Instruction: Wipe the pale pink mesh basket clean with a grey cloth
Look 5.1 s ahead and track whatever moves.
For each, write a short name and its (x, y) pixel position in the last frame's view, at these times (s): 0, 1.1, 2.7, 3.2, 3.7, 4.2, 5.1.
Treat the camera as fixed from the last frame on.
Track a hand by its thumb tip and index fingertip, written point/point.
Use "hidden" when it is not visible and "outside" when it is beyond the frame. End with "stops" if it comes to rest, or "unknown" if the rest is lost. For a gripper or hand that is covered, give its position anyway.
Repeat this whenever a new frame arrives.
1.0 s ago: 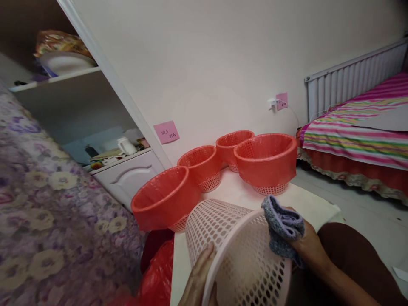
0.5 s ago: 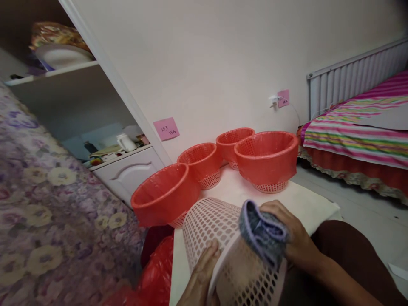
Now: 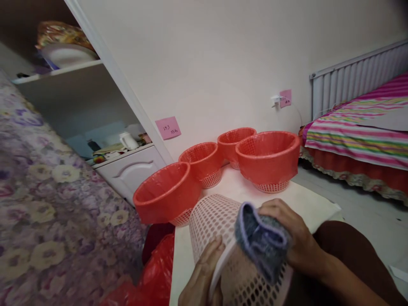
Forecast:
pale pink mesh basket: hidden (230, 256) (237, 251) (233, 246) (230, 243) (225, 230) (226, 214)
grey cloth: (262, 241) (259, 233) (272, 237) (288, 245) (308, 251) (314, 234) (302, 206)
right hand: (264, 231)/(257, 218) (261, 231)/(253, 214) (271, 232)/(265, 218) (281, 242)/(280, 236) (300, 245)/(297, 241) (310, 224)/(306, 223) (306, 192)/(309, 188)

